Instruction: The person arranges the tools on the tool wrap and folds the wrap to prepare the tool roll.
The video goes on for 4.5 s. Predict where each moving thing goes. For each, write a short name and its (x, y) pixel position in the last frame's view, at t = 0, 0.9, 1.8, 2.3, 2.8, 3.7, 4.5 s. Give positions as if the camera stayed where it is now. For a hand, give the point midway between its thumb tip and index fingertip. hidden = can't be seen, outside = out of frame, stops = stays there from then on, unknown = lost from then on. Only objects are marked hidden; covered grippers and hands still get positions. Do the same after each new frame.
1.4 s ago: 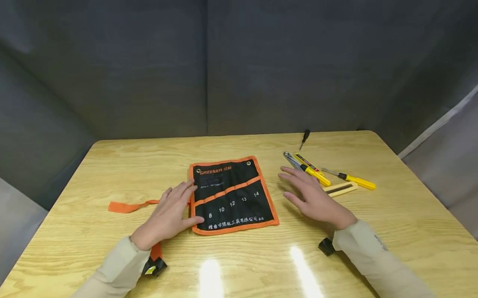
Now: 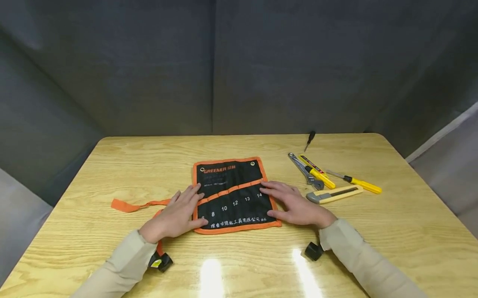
black and orange tool wrap: (235, 195) (235, 196) (243, 205) stops
left hand: (214, 205) (210, 183) (232, 178) (237, 181) stops
right hand: (269, 200) (268, 220) (254, 246) (249, 245) (275, 216) (347, 194) (344, 201)

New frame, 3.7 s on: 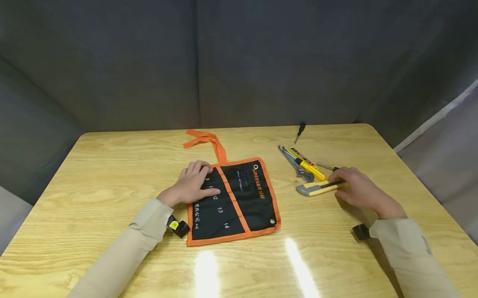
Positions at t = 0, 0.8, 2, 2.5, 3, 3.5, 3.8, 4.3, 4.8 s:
pale yellow utility knife: (322, 187) (320, 191) (302, 198) (293, 194) (281, 207) (276, 211) (275, 209) (274, 206) (268, 206)
right hand: (337, 187) (334, 194) (316, 202) (306, 199) (293, 207) (289, 209) (289, 207) (287, 205) (266, 205)

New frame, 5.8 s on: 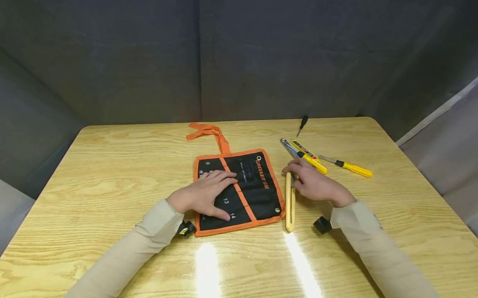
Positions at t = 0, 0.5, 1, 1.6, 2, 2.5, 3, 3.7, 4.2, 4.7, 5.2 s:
pale yellow utility knife: (290, 199) (289, 208) (298, 210) (286, 196) (284, 205) (278, 208) (267, 208) (260, 211) (259, 212) (264, 212) (264, 212)
right hand: (293, 176) (299, 194) (314, 203) (303, 193) (298, 201) (291, 207) (286, 207) (268, 212) (265, 213) (274, 196) (308, 171)

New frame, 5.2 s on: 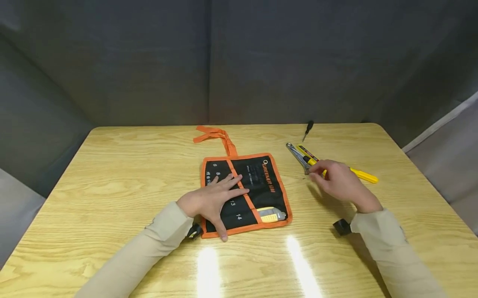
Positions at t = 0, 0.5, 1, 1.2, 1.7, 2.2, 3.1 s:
silver adjustable wrench: (301, 161) (302, 162) (302, 168) (302, 176) (303, 180) (305, 183) (306, 175)
right hand: (314, 175) (317, 174) (319, 182) (323, 191) (320, 193) (321, 194) (326, 180)

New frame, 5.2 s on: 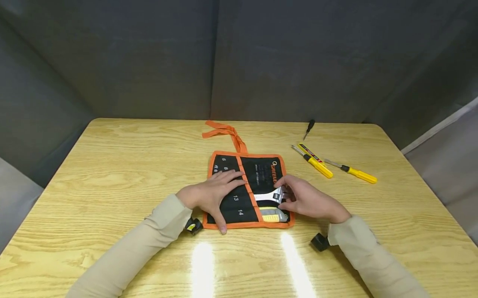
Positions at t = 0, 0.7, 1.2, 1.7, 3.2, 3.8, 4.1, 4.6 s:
yellow-handled screwdriver: (312, 161) (312, 161) (312, 161) (312, 161) (312, 161) (314, 162) (311, 164) (295, 167)
right hand: (283, 196) (266, 186) (264, 189) (265, 189) (324, 169) (326, 171) (326, 172) (312, 171)

